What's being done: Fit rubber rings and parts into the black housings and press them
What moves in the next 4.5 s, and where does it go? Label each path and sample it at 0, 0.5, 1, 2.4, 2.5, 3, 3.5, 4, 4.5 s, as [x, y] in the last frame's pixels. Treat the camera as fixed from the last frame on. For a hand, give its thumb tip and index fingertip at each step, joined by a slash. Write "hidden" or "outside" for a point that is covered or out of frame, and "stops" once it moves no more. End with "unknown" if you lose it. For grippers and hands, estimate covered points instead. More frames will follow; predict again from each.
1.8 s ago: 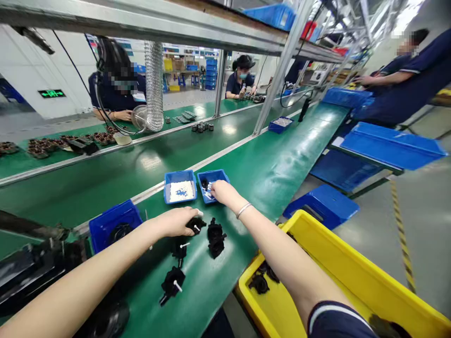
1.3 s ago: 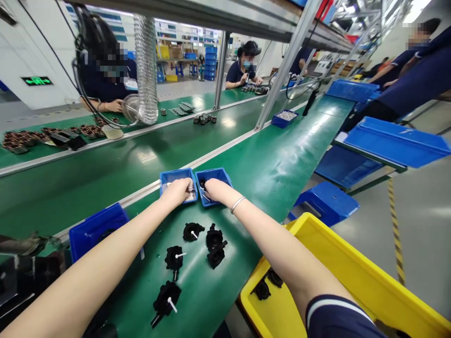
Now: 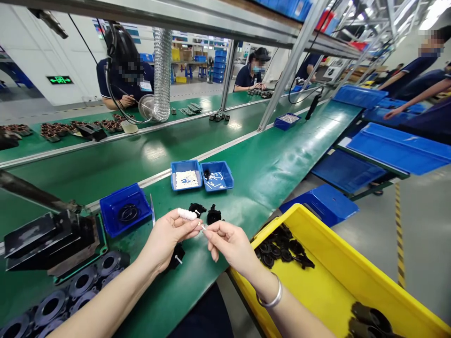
black plastic housing: [214, 216] [214, 216] [214, 216] [217, 213] [215, 216] [213, 222] [213, 230] [201, 227] [197, 227]
thin white pin: [204, 229] [203, 230] [201, 235] [224, 220] [222, 221] [216, 225] [210, 227] [204, 228] [198, 230]
left hand: [202, 222]/[194, 220] [200, 230]/[193, 229] [203, 232]/[194, 225] [218, 221]/[223, 203] [214, 225]/[220, 210] [208, 230]/[218, 212] [204, 231]/[216, 217] [196, 237]/[204, 223] [194, 181]/[191, 177]
right hand: [205, 232]/[206, 238] [202, 233]/[204, 242] [205, 241]/[204, 246] [230, 225]/[225, 222] [228, 228]/[222, 224] [222, 234]/[216, 229] [219, 237]/[213, 243] [224, 190]/[223, 192] [206, 184]/[209, 180]

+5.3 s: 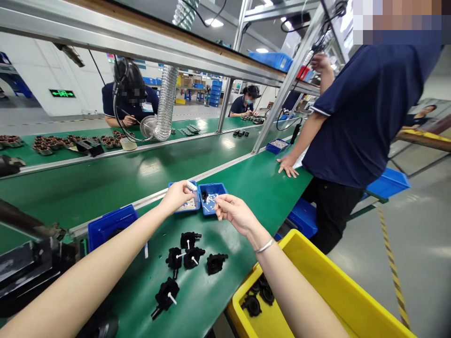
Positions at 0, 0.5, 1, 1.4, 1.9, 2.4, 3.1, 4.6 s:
black plastic housing: [215, 264] [215, 264] [215, 264] [215, 264] [215, 264] [215, 264] [218, 263] [202, 258]
thin white pin: [215, 200] [214, 247] [202, 275] [202, 283] [222, 309] [216, 305] [243, 277] hidden
left hand: [198, 194]/[195, 191] [199, 273]/[194, 259] [196, 274]/[196, 264] [198, 273]/[199, 265] [223, 304]/[216, 298] [221, 301]/[211, 290] [214, 275]/[220, 253] [202, 266]/[204, 252]
right hand: [216, 200]/[216, 203] [219, 250]/[218, 252] [206, 284]/[202, 285] [210, 294]/[201, 290] [233, 325]/[226, 325] [228, 318]/[224, 325] [254, 285]/[249, 291] [268, 282]/[268, 283]

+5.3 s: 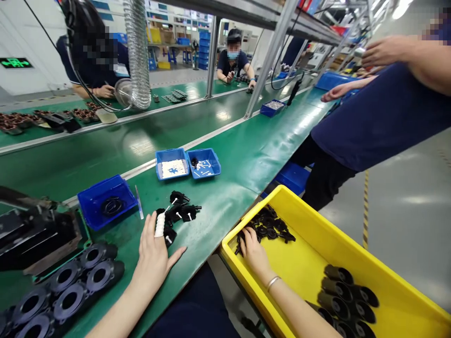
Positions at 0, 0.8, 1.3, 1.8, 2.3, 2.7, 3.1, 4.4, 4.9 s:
handful of black housings: [244, 239] [244, 239] [239, 246] [290, 237] [230, 193] [229, 187] [230, 186] [224, 183] [227, 184]
left hand: [185, 241]/[162, 216] [181, 254]/[153, 230] [179, 252]/[158, 225] [176, 251]/[160, 222] [173, 248]/[160, 223] stops
right hand: [243, 239]/[241, 230] [238, 244]/[241, 230] [235, 247]/[234, 240] [287, 223]/[281, 220] [226, 191]/[224, 182] [238, 172]/[237, 169] [283, 184]/[282, 177] [221, 187]/[237, 172] [336, 251]/[333, 240]

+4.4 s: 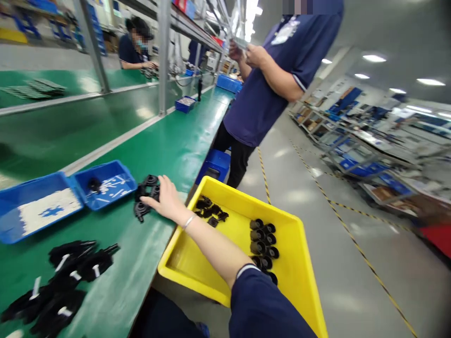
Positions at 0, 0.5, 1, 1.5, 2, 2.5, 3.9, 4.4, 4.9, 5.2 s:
handful of black housings: [209, 207] [209, 207] [209, 207] [209, 207] [209, 207] [212, 214] [201, 210] [195, 215] [186, 222] [199, 219]
right hand: [141, 203]/[158, 177] [247, 214]/[245, 206] [222, 234]/[221, 222] [219, 226]/[220, 216] [213, 226]/[217, 206] [212, 220]/[215, 209] [194, 217]/[199, 202] unknown

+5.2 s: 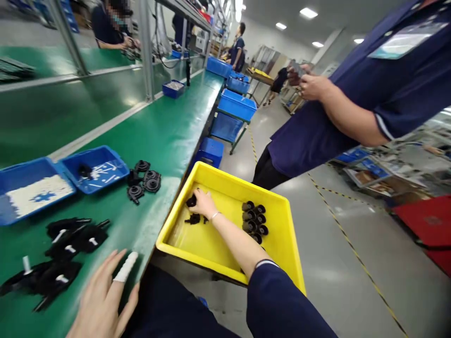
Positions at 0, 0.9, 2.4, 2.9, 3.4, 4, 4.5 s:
handful of black housings: [192, 201] [134, 142] stops
pair of black housings: [197, 219] [197, 219] [199, 184] [156, 163] stops
right hand: [187, 202]/[191, 197] [166, 152]/[172, 138] [194, 183]/[199, 179] [173, 166]/[175, 160] [150, 212]/[141, 212] [118, 206]/[107, 204] [118, 218]/[107, 217]

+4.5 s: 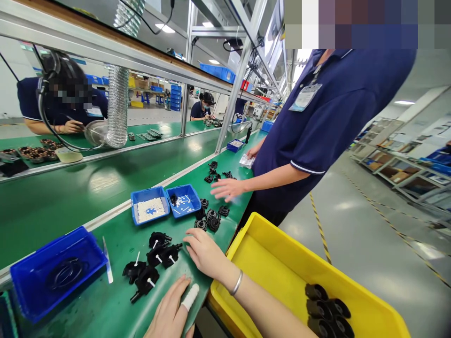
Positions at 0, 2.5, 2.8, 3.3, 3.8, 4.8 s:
left hand: [177, 314]/[194, 286] [186, 327]/[193, 289] [189, 323]/[196, 291] [186, 320]/[197, 291] [181, 328]/[197, 294] outside/[208, 324]
right hand: [189, 248]/[183, 244] outside [324, 312]/[317, 303] [211, 231]/[206, 229] [172, 227]/[162, 233] unknown

